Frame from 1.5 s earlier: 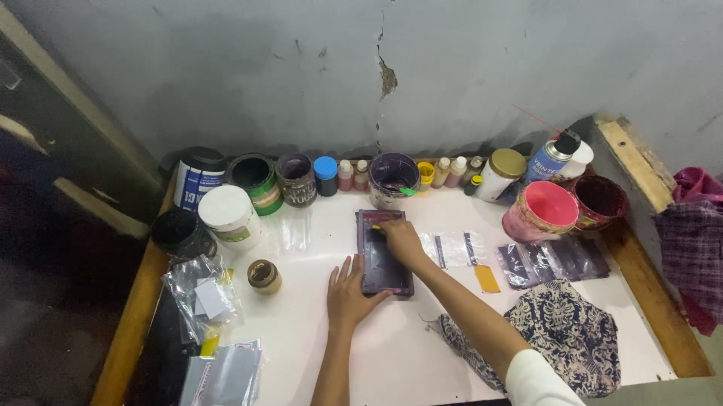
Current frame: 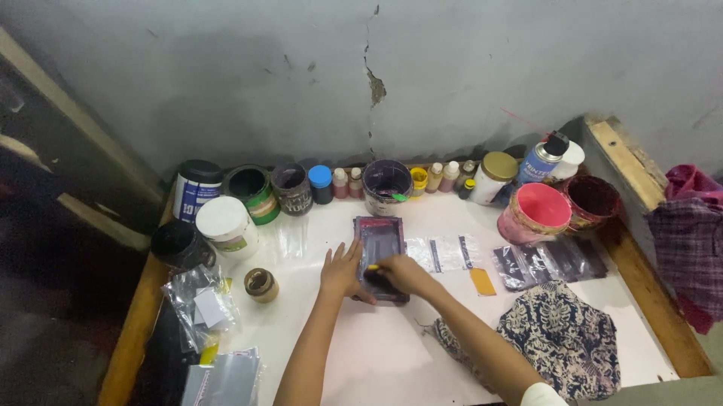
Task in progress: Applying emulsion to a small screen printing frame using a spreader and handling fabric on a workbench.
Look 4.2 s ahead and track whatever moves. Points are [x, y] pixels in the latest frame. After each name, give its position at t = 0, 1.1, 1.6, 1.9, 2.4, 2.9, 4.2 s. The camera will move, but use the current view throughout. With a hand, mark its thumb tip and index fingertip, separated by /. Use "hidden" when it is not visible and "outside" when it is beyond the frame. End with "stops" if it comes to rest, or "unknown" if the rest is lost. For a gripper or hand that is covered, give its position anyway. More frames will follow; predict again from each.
yellow spreader: [378, 267] [375, 278] [380, 238] [379, 264] [381, 290] [384, 291] [361, 296]
left hand: [365, 298]/[363, 243] [373, 303]/[360, 244] [377, 303]/[359, 246] [377, 305]/[360, 245] [376, 306]/[358, 245] [366, 289]/[337, 253] [342, 267]/[340, 263]
right hand: [382, 272]/[377, 272] [375, 296]/[372, 283] [383, 239]/[375, 236] [384, 268]/[376, 267] [381, 294]/[378, 292] [459, 273]/[462, 259] [474, 276]/[481, 261]

